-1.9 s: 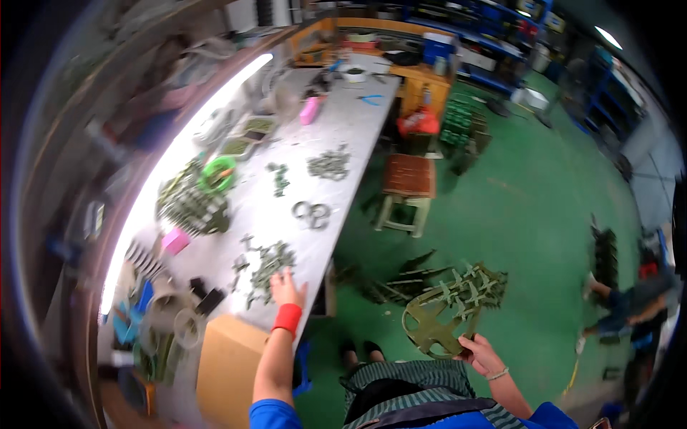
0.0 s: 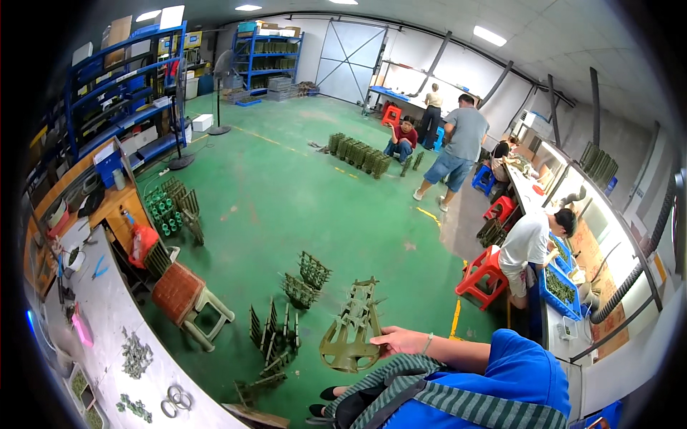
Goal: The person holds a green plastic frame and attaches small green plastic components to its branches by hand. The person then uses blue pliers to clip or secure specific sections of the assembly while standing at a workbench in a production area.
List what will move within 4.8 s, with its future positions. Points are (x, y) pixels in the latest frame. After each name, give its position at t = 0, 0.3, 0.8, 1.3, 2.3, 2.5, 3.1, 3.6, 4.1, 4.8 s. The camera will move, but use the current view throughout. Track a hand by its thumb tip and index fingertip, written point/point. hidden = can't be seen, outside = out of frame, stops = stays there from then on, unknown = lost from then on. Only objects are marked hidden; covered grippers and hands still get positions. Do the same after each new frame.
green plastic branched frame: (352, 330) (355, 323) (366, 315) (424, 287) (424, 218) (421, 205) (412, 170) (383, 142) (345, 132) (285, 135)
right hand: (371, 340)/(368, 340) (372, 333)/(370, 335) (383, 329)/(379, 331) (433, 299)/(431, 303) (435, 218)/(431, 223) (431, 210)/(429, 216) (420, 176)/(418, 181) (392, 147)/(389, 152) (361, 130)/(359, 135) (294, 122)/(291, 130)

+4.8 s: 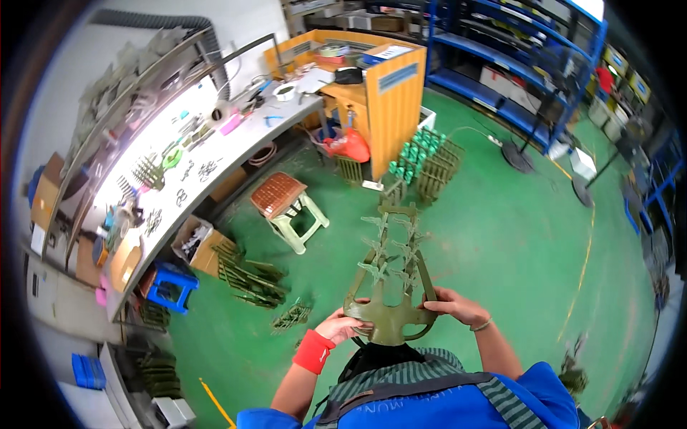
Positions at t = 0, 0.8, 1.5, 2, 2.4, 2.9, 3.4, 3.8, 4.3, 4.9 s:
green plastic branched frame: (392, 287) (279, 172) (240, 155) (243, 146) (244, 144) (235, 136) (231, 133) (233, 137) stops
blue-handled cutting pliers: (272, 118) (272, 118) (272, 118) (272, 119) (251, 118) (244, 120) (244, 125) stops
left hand: (358, 324)/(368, 303) (278, 197)/(277, 193) (239, 167)/(238, 168) (243, 154)/(243, 155) (245, 149)/(244, 151) (239, 140)/(238, 142) (239, 134)/(237, 137) (242, 137)/(239, 140) (241, 140)/(239, 143) (236, 143)/(235, 146)
right hand: (427, 305)/(418, 300) (300, 156)/(299, 164) (273, 133)/(284, 119) (279, 125)/(280, 122) (265, 121)/(257, 121) (255, 125)/(249, 122) (253, 130)/(249, 128) (252, 134)/(250, 134) stops

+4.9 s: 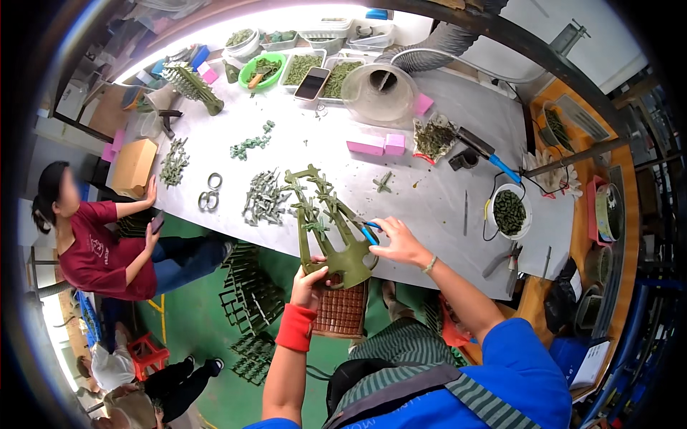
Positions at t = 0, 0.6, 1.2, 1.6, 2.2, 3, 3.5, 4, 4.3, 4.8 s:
green plastic branched frame: (331, 232) (331, 232) (338, 234) (343, 234) (341, 238) (341, 243) (345, 239) (333, 235) stops
blue-handled cutting pliers: (368, 231) (355, 228) (361, 234) (380, 230) (361, 219) (360, 224) (377, 221) (382, 241) (365, 254) (355, 254)
left hand: (325, 268)/(322, 259) (335, 272)/(332, 261) (342, 274)/(338, 262) (340, 273)/(337, 263) (336, 279)/(334, 268) (347, 280)/(344, 268) (343, 276)/(342, 267) (333, 271)/(331, 261) (332, 270)/(329, 261) (342, 269)/(336, 258)
right hand: (374, 249)/(374, 224) (352, 244)/(360, 213) (360, 245)/(362, 223) (375, 235)/(369, 227) (358, 234)/(364, 207) (360, 231)/(357, 217) (373, 216)/(373, 220) (380, 252)/(381, 234) (374, 272)/(374, 246) (354, 270)/(361, 241)

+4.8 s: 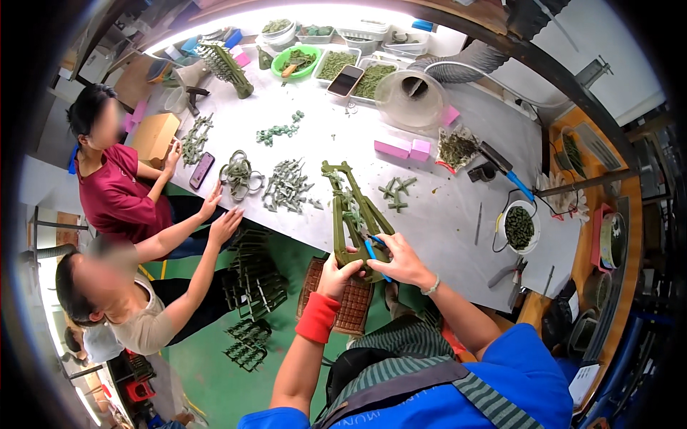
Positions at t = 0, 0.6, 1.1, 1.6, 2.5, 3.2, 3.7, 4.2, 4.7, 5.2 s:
green plastic branched frame: (354, 225) (360, 224) (360, 223) (357, 224) (360, 230) (362, 230) (368, 234) (367, 238) (355, 238) (351, 222)
blue-handled cutting pliers: (374, 249) (374, 249) (385, 247) (373, 232) (368, 235) (383, 226) (368, 213) (375, 219) (425, 243) (452, 250)
left hand: (359, 262)/(354, 251) (364, 263)/(359, 251) (359, 262)/(355, 251) (357, 263)/(353, 251) (357, 271)/(354, 258) (358, 267)/(354, 256) (360, 272)/(358, 261) (360, 274)/(357, 265) (345, 275)/(342, 265) (357, 268)/(351, 255)
right hand: (370, 264)/(379, 238) (371, 260)/(377, 237) (381, 252)/(376, 243) (367, 245)/(375, 221) (363, 244)/(369, 222) (378, 226)/(375, 220) (362, 223)/(373, 202) (370, 222)/(367, 216) (422, 240)/(417, 242) (362, 296)/(366, 257)

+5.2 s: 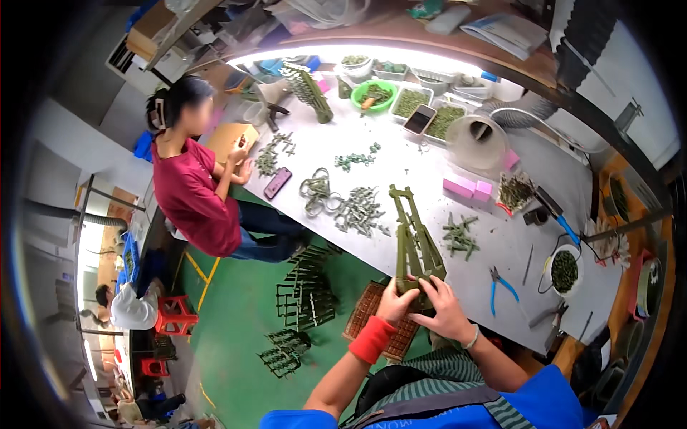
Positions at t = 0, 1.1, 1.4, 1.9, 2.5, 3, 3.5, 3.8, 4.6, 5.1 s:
green plastic branched frame: (416, 249) (407, 264) (409, 272) (412, 275) (416, 272) (414, 277) (421, 271) (429, 267) stops
blue-handled cutting pliers: (499, 285) (499, 285) (499, 285) (495, 274) (457, 267) (456, 277) (455, 277) (460, 276) (467, 273) (459, 262)
left hand: (416, 291)/(412, 279) (382, 301)/(382, 287) (388, 305)/(390, 293) (386, 301)/(389, 291) (385, 291)/(388, 283) (381, 292)/(385, 284) (395, 287)/(397, 280) (405, 283)/(407, 276) stops
right hand: (416, 317)/(426, 282) (442, 290)/(431, 279) (467, 290)/(490, 274) (489, 289)/(497, 281) (460, 287)/(459, 260) (458, 293)/(449, 265) (457, 294)/(449, 274) (457, 292)/(455, 269) (460, 286)/(457, 268) (459, 283)/(458, 259)

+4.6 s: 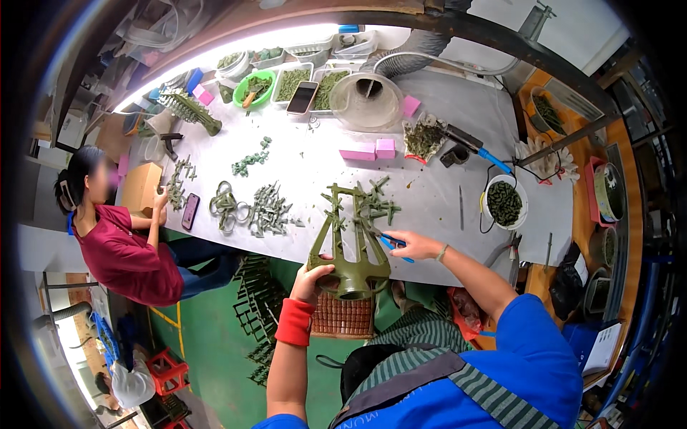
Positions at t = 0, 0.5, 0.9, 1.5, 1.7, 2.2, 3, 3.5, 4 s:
green plastic branched frame: (348, 245) (350, 245) (348, 249) (351, 254) (351, 257) (354, 261) (368, 260) stops
blue-handled cutting pliers: (390, 241) (374, 236) (368, 238) (367, 239) (368, 242) (370, 249) (389, 235) (380, 236) (399, 223)
left hand: (330, 267)/(330, 259) (325, 269)/(326, 261) (321, 273)/(324, 264) (319, 276)/(324, 268) (320, 277)/(324, 268) (326, 276)/(331, 269) (337, 268)/(344, 261) stops
right hand: (391, 254)/(383, 235) (387, 252)/(379, 228) (385, 251)/(372, 225) (387, 252)/(367, 225) (384, 257)/(366, 227) (384, 261)/(367, 238) (402, 249)/(395, 228) (386, 249)/(385, 230) (413, 235)/(407, 213)

